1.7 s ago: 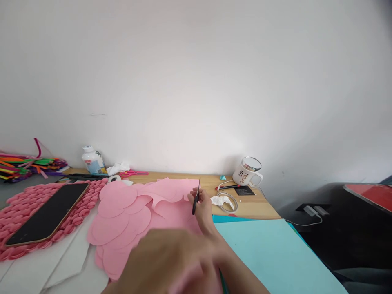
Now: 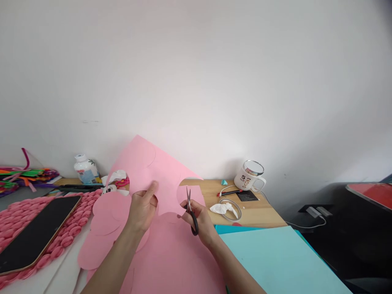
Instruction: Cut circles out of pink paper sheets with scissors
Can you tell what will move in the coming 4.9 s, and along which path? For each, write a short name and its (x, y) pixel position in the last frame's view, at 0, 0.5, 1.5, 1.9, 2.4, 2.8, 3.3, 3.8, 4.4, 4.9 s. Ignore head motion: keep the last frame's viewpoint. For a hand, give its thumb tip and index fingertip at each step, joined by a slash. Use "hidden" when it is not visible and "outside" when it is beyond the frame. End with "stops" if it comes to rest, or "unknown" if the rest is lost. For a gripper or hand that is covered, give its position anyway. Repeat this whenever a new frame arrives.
black-handled scissors: (190, 211) (189, 211) (184, 217) (186, 217) (187, 214) (189, 212) stops
pink paper sheet with curved cutouts: (154, 173) (165, 186) (158, 180) (162, 183) (161, 183) (162, 184) (172, 192) stops
left hand: (162, 183)/(150, 197) (172, 200)/(156, 215) (169, 193)/(173, 195) (173, 196)/(174, 194) (173, 196)/(175, 194) (177, 201)/(177, 198) (176, 202)/(173, 196) (177, 202)/(173, 193) (178, 204)/(174, 195) (178, 204)/(175, 198)
right hand: (180, 214)/(181, 210) (178, 212)/(181, 215) (171, 224)/(177, 220) (172, 222)/(181, 212) (175, 216)/(186, 212) (177, 214)/(189, 211) (179, 214)/(189, 209) stops

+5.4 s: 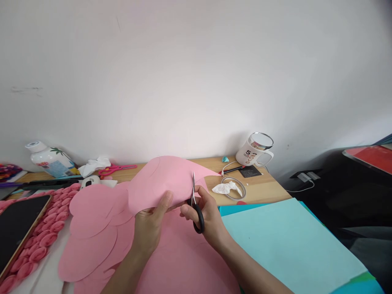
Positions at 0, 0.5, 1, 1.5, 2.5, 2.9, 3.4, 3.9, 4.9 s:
pink paper sheet with curved cutouts: (165, 180) (165, 180) (165, 180) (165, 180) (164, 180) (164, 180) (162, 174) (162, 175) (159, 171)
left hand: (175, 196)/(171, 189) (173, 194)/(170, 190) (175, 197)/(171, 187) (172, 194)/(170, 186) (173, 197)/(168, 191) (171, 196)/(168, 190) (168, 189)/(171, 196) (167, 190)/(168, 196) (166, 190)/(166, 199)

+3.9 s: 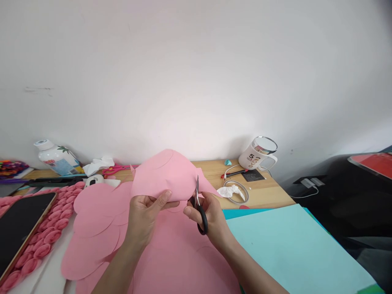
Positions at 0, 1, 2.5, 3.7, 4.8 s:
pink paper sheet with curved cutouts: (167, 176) (163, 172) (162, 172) stops
left hand: (171, 191)/(172, 197) (170, 191)/(169, 200) (167, 193)/(166, 201) (166, 197)/(164, 204) (164, 195)/(162, 202)
right hand: (180, 210)/(194, 205) (181, 210)/(190, 205) (180, 212)/(191, 214) (178, 216)/(192, 211) (178, 216)/(186, 207)

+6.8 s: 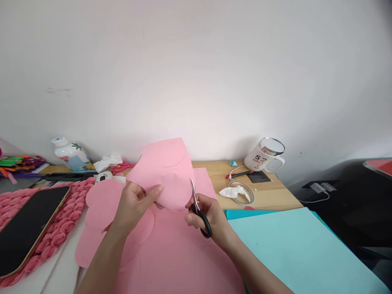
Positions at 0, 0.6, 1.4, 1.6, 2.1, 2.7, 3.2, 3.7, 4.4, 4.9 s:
black-handled scissors: (198, 209) (196, 211) (195, 211) (194, 210) (192, 212) (192, 214) (191, 214) (191, 214) (197, 208) (205, 202)
pink paper sheet with curved cutouts: hidden (166, 176) (165, 178) (164, 179) (164, 179) (167, 182) (167, 181) (166, 182) (171, 182) (186, 176)
right hand: (182, 217)/(188, 211) (181, 223)/(190, 213) (180, 224)/(185, 215) (179, 224)/(186, 216) (180, 223)/(185, 218) (179, 229)/(192, 220) (178, 227)/(187, 220) (178, 230)/(183, 219) (183, 214)/(189, 215) (190, 202)/(197, 210)

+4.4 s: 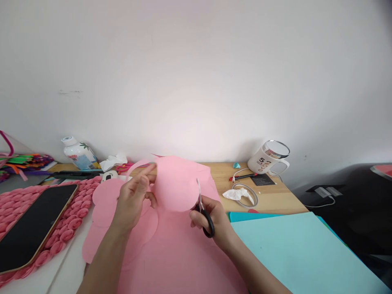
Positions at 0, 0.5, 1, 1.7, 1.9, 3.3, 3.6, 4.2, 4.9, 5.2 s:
black-handled scissors: (202, 208) (210, 202) (199, 209) (201, 208) (200, 207) (200, 211) (201, 210) stops
pink paper sheet with curved cutouts: (176, 181) (191, 176) (181, 179) (177, 183) (177, 180) (176, 179) (178, 178) stops
left hand: (148, 174)/(158, 174) (188, 191)/(194, 204) (182, 185)/(184, 185) (182, 191)/(172, 177) (180, 191)/(177, 189) (179, 192)/(174, 178) (182, 193)/(176, 177) (186, 196)/(180, 182) (185, 195)/(180, 183) (186, 195)/(178, 178)
right hand: (188, 214)/(194, 215) (195, 202)/(202, 210) (184, 214)/(188, 210) (185, 216)/(194, 213) (187, 214)/(191, 215) (189, 216)/(191, 210) (191, 216)/(194, 209) (192, 216)/(195, 209) (189, 219)/(197, 212) (188, 220)/(197, 213)

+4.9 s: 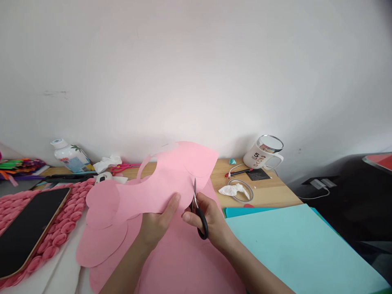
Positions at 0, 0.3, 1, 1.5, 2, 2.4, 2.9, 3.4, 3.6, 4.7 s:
left hand: (178, 195)/(174, 183) (179, 194)/(171, 177) (174, 193)/(169, 179) (173, 192)/(167, 178) (171, 191)/(169, 180) (176, 194)/(173, 187) (179, 195)/(173, 181) (179, 195)/(173, 182) (180, 195)/(173, 181) (176, 194)/(171, 177)
right hand: (181, 218)/(191, 211) (181, 219)/(191, 211) (179, 219)/(188, 213) (179, 218)/(186, 212) (178, 219)/(185, 212) (176, 222)/(183, 210) (178, 225)/(188, 206) (178, 223)/(188, 205) (177, 222)/(185, 204) (177, 219)/(186, 209)

